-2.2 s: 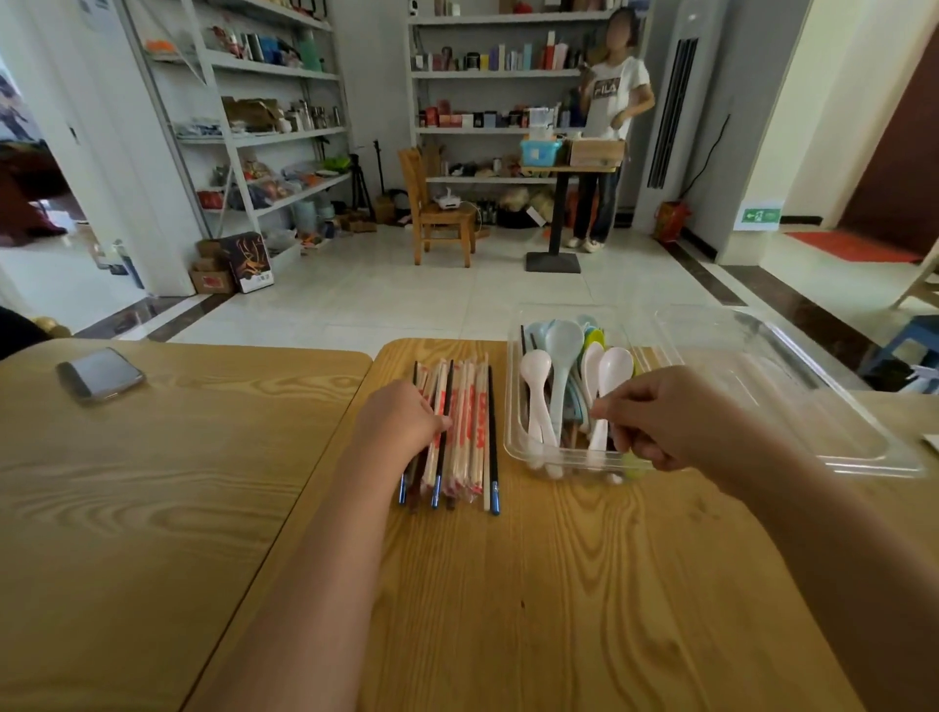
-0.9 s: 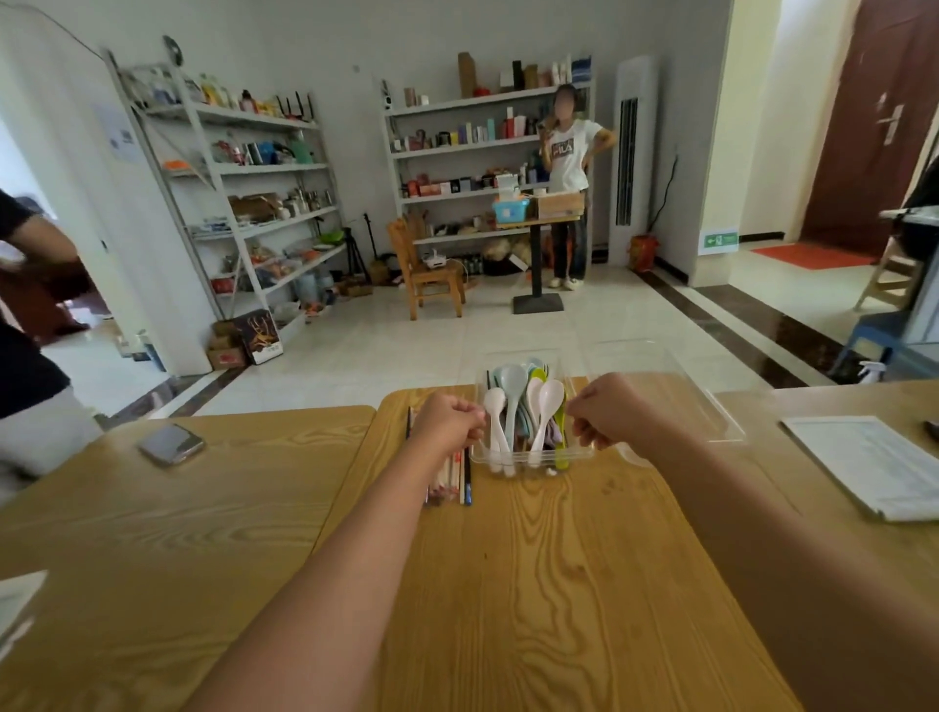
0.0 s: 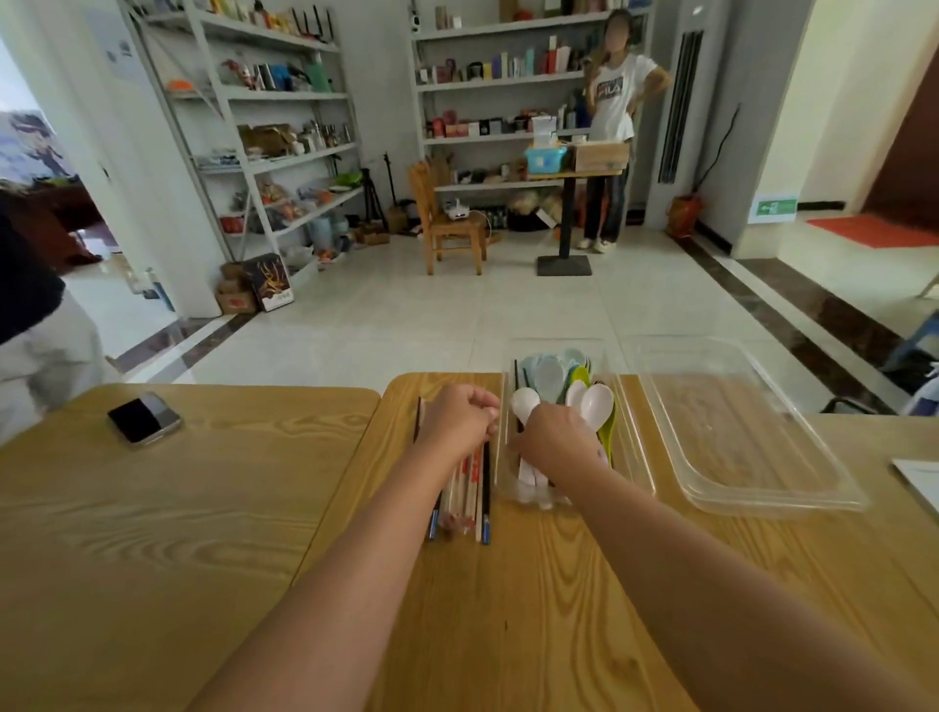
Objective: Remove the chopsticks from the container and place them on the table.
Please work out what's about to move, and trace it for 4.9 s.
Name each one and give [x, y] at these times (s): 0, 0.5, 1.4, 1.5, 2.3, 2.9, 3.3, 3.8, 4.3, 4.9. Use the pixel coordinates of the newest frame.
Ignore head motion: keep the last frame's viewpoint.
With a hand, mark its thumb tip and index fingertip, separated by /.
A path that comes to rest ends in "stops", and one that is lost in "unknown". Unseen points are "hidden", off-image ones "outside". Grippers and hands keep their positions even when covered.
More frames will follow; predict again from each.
black chopstick with blue end: hidden [519, 442] [525, 403] [524, 403] [451, 441] [440, 465] [442, 459] [445, 452] stops
dark brown chopstick: hidden [549, 412] [544, 413] [543, 413] [539, 425] [533, 425] [534, 424] [525, 378] [538, 375] [493, 371]
pale blue long spoon: [547, 382] [574, 385] [584, 378] [584, 378] [584, 394] [580, 393] [582, 392] [584, 392] [590, 388] [557, 394]
pale pink spoon: [525, 423] [558, 415] [564, 417] [563, 417] [560, 427] [558, 425] [560, 425] [564, 425] [563, 415] [541, 438]
left hand: [489, 408]/[500, 405] [519, 408]/[516, 414] [518, 461]/[508, 423] [518, 462]/[505, 420] [446, 438]/[432, 440] [446, 484]/[435, 486] [481, 432]/[469, 443] [530, 416]/[526, 413] [543, 403]/[532, 410] [493, 368]/[493, 384]
right hand: [528, 438]/[535, 438] [547, 425]/[570, 424] [559, 426]/[573, 431] [559, 427]/[572, 431] [557, 432]/[570, 439] [554, 435]/[570, 440] [554, 433]/[571, 437] [568, 435]/[571, 442] [564, 430]/[572, 437] [548, 405]/[567, 403]

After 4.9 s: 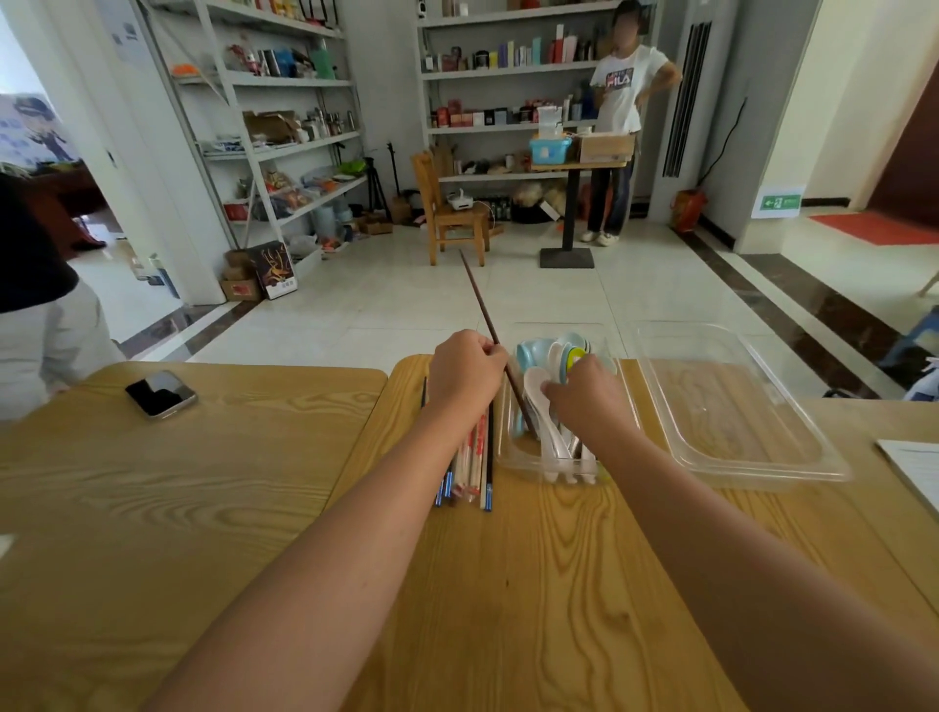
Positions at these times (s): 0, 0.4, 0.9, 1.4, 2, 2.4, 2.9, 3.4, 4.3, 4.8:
dark brown chopstick: [499, 345] [427, 362] [383, 440] [405, 471] [407, 454] [408, 442] stops
light wooden chopstick: hidden hidden hidden hidden hidden hidden [546, 394] [554, 406] [433, 420] [447, 435]
pale blue long spoon: [559, 370] [573, 395] [573, 395] [548, 384] [548, 379] [597, 380] stops
pale pink spoon: [543, 411] [538, 410] [532, 409] [525, 408] [525, 408] [525, 408] [528, 397] [530, 407] stops
left hand: [498, 345]/[498, 360] [440, 370]/[440, 390] [397, 429]/[390, 441] [410, 423]/[409, 441] [445, 415]/[440, 423] [530, 392]/[532, 388] [527, 410]/[529, 402] [526, 403]/[530, 410] [439, 422]/[436, 430] [450, 435]/[442, 436]
right hand: [550, 381]/[568, 380] [447, 403]/[453, 426] [480, 410]/[483, 428] [563, 410]/[564, 416] [527, 426]/[543, 434] [599, 417]/[603, 434] [540, 432]/[538, 445] [554, 426]/[559, 441] [524, 430]/[526, 446] [554, 432]/[554, 441]

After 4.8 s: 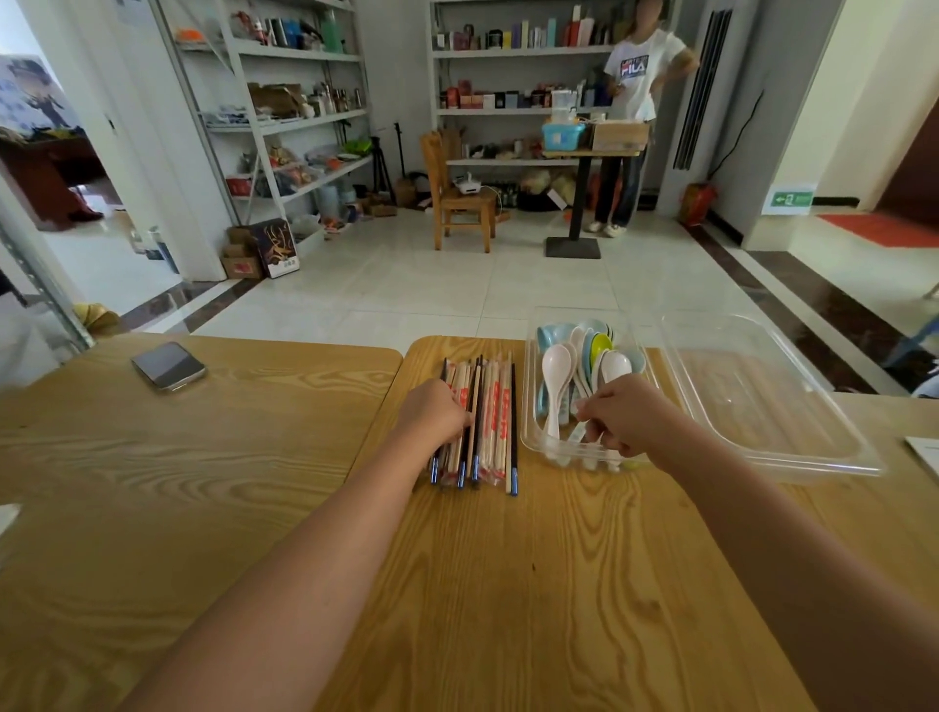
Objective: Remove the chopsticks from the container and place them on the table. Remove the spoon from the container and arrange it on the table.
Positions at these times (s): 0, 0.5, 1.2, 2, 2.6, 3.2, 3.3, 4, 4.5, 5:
pale blue long spoon: [625, 366] [625, 366] [584, 367] [587, 371] [577, 372] [577, 372] [577, 372] [578, 361] [570, 360] [568, 363]
pale pink spoon: [555, 393] [558, 391] [554, 370] [554, 369] [552, 386] [552, 386] [552, 386] [550, 370] stops
lime green spoon: [629, 384] [629, 384] [629, 384] [629, 384] [618, 392] [648, 381] [646, 384] [626, 422] [624, 369] [624, 369]
left hand: [472, 417]/[463, 418] [561, 383]/[561, 381] [569, 393]/[574, 385] [565, 410]/[571, 390] [531, 407]/[526, 401] [533, 407]/[529, 405] [533, 408]/[529, 406] [567, 410]/[565, 401] [585, 411]/[574, 410] [585, 394]/[567, 405]
right hand: [584, 417]/[583, 426] [643, 401]/[643, 411] [577, 421]/[570, 413] [583, 410]/[577, 414] [552, 406]/[577, 414] [606, 378]/[610, 388] [612, 379]/[616, 385] [610, 392]/[609, 389] [614, 403]/[601, 384] [603, 424]/[587, 388]

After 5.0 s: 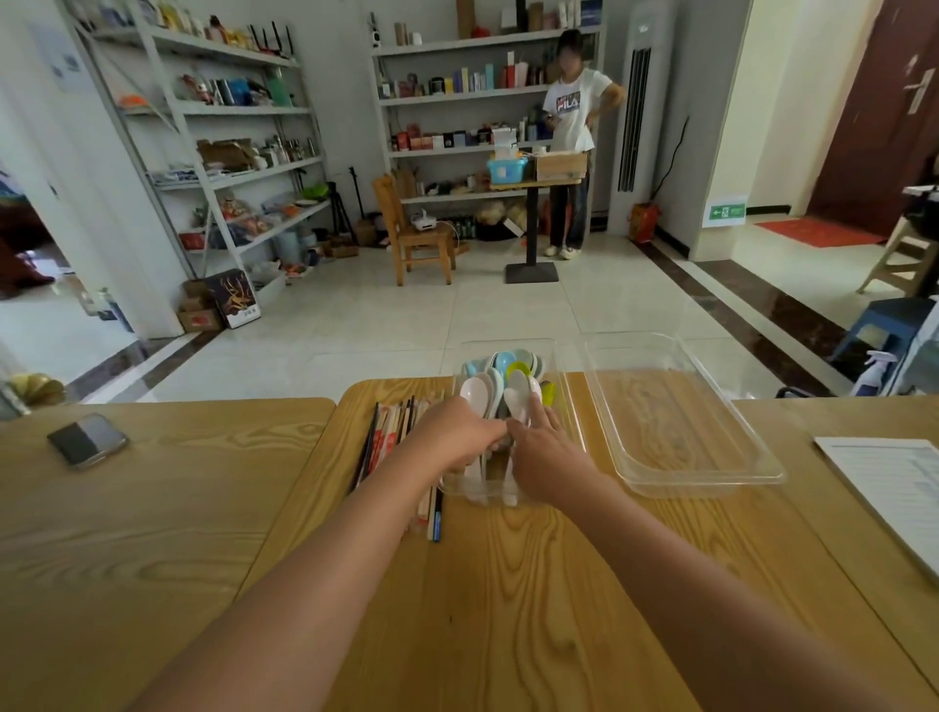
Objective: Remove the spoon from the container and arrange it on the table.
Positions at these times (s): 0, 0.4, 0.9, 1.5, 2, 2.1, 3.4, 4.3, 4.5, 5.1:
pale blue long spoon: [493, 396] [496, 402] [496, 402] [496, 402] [496, 402] [497, 390] [493, 414] [501, 439] [487, 568] [442, 647]
pale pink spoon: [474, 404] [473, 424] [473, 424] [473, 424] [472, 411] [474, 409] [475, 422] stops
left hand: [496, 431]/[481, 443] [429, 436]/[424, 456] [375, 475]/[364, 488] [399, 474]/[373, 466] [403, 436]/[383, 434] [413, 432]/[397, 430] [471, 412]/[481, 399] [427, 463]/[438, 448] [415, 570]/[431, 559] [416, 645]/[429, 656]
right hand: [525, 457]/[511, 420] [526, 442]/[521, 437] [517, 450]/[517, 435] [517, 442]/[511, 435] [464, 446]/[482, 438] [467, 455]/[482, 447] [539, 414]/[534, 420] [502, 451]/[509, 472] [481, 587]/[488, 625] [441, 656]/[441, 687]

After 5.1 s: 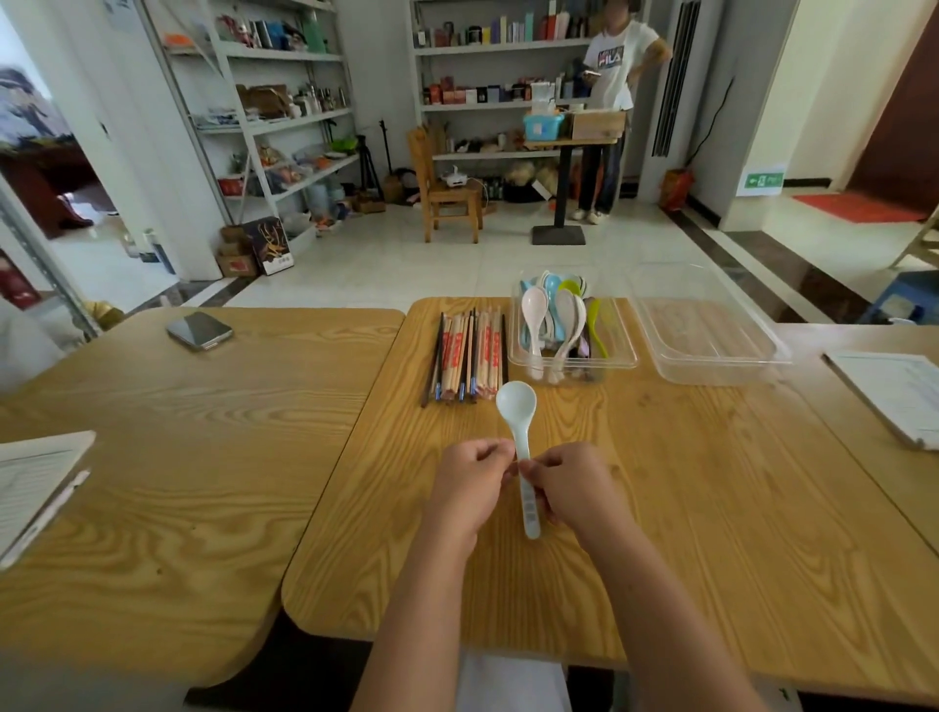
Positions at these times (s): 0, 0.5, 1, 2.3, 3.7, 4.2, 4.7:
pale blue long spoon: [522, 455] [524, 456] [531, 438] stops
pale pink spoon: [571, 333] [571, 333] [571, 333] [587, 315] [598, 461] stops
left hand: [509, 444]/[522, 444] [511, 445]/[525, 450] [507, 387]/[516, 388] [552, 324]/[566, 327] [541, 340]/[551, 350] [514, 306]/[522, 310] [521, 298]/[523, 305]
right hand: [522, 461]/[522, 481] [524, 462]/[529, 473] [570, 396]/[570, 409] [584, 325]/[590, 341] [597, 363]/[603, 378] [544, 332]/[556, 323] [536, 331]/[541, 328]

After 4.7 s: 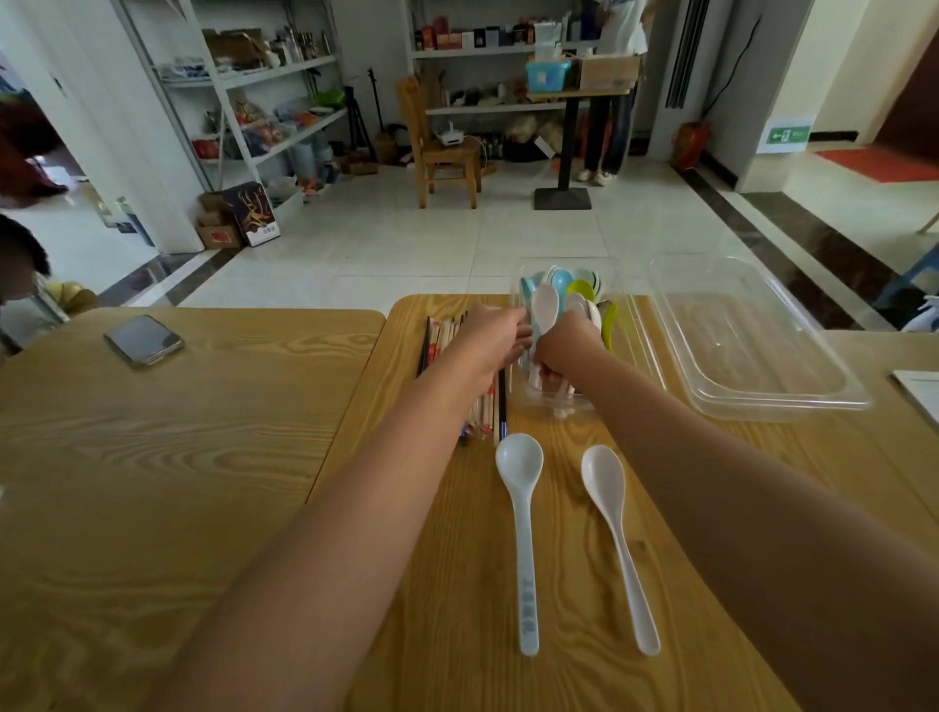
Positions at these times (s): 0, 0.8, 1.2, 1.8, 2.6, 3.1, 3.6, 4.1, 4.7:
pale pink spoon: [543, 326] [655, 539] [648, 541] stops
pale pink spoon: [586, 356] [586, 356] [586, 356] [586, 356] [577, 342] [624, 320] [697, 527] [676, 543] [676, 547]
left hand: [521, 317]/[524, 322] [615, 494]/[614, 503] [618, 484]/[626, 489] [601, 433]/[616, 442] [561, 327]/[570, 332] [573, 311]/[589, 316] [642, 484]/[645, 483] [655, 489]/[651, 491] [593, 391]/[599, 394]
right hand: [540, 351]/[547, 350] [660, 561]/[659, 571] [646, 544]/[653, 565] [665, 474]/[670, 490] [603, 344]/[598, 340] [638, 321]/[635, 341] [700, 513]/[703, 547] [681, 530]/[689, 553] [657, 431]/[666, 448]

